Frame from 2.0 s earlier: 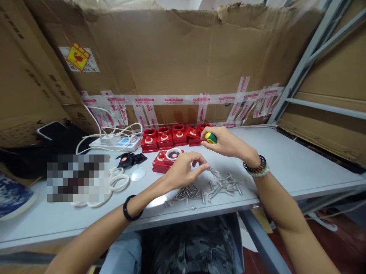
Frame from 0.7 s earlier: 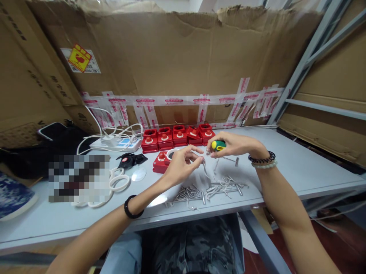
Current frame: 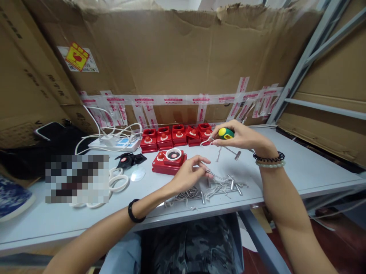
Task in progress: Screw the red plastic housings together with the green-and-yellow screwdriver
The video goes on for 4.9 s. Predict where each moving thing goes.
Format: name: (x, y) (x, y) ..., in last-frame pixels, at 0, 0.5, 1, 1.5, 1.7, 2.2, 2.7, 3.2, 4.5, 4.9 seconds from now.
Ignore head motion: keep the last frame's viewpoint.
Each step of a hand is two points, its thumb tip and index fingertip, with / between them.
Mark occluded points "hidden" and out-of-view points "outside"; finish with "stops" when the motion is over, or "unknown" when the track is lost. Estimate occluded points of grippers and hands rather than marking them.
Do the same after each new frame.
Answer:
green-and-yellow screwdriver: (225, 135) (215, 137) (203, 147) (220, 136) (228, 133) (224, 130) (226, 133) (226, 136) (227, 127) (259, 112)
red plastic housing with white ring: (169, 161) (169, 161) (163, 161) (177, 167) (177, 166) (177, 166) (177, 166) (177, 166) (177, 165) (173, 163)
small metal hammer on white string: (234, 154) (214, 159) (205, 162) (204, 166) stops
left hand: (206, 167)/(209, 163) (208, 165)/(207, 156) (199, 165)/(197, 159) (194, 160)/(194, 151) (192, 153)/(192, 148) (190, 151)/(192, 147) (189, 150)/(190, 146) (189, 148)/(190, 146) (189, 147)/(184, 130) (175, 174)/(180, 150)
right hand: (212, 145)/(212, 142) (203, 148)/(203, 143) (196, 156)/(196, 153) (211, 123)/(211, 128) (232, 108)/(232, 123) (235, 109)/(232, 123) (238, 114)/(234, 126) (236, 120)/(234, 128) (239, 109)/(236, 119) (277, 96)/(276, 104)

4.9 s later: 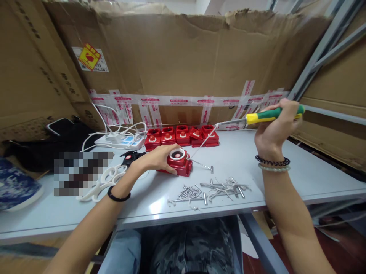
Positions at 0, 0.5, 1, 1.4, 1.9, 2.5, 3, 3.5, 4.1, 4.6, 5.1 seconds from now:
green-and-yellow screwdriver: (263, 116) (253, 119) (224, 133) (223, 133) (213, 139) (207, 136) (208, 135) (211, 136) stops
red plastic housing with white ring: (176, 163) (165, 146) (170, 147) (170, 147) (170, 154) (164, 152) (166, 153) (169, 154) (170, 157) stops
left hand: (178, 173)/(183, 150) (170, 157)/(166, 137) (173, 157)/(166, 137) (173, 157)/(167, 138) (174, 164)/(168, 145) (170, 159)/(162, 143) (171, 160)/(164, 143) (173, 163)/(167, 145) stops
right hand: (282, 100)/(281, 109) (270, 103)/(268, 113) (236, 116)/(235, 126) (234, 116)/(234, 127) (219, 126)/(220, 124) (213, 126)/(210, 124) (209, 131)/(209, 121) (211, 124)/(214, 121) (209, 124)/(221, 134) (209, 127)/(219, 138) (210, 129)/(214, 127)

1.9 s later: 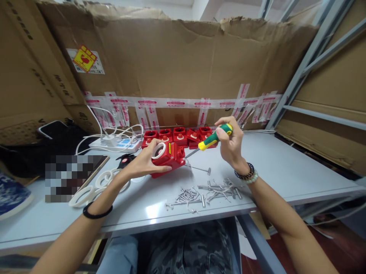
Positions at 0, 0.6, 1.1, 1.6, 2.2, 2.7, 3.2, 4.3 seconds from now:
green-and-yellow screwdriver: (210, 141) (204, 138) (205, 137) (208, 138) (207, 140) (208, 141) (208, 140) (204, 124)
right hand: (216, 128)/(217, 127) (210, 128)/(207, 126) (206, 133)/(206, 123) (208, 126)/(211, 123) (206, 126)/(218, 136) (206, 129)/(216, 139) (207, 131)/(211, 129) (199, 111)/(208, 118)

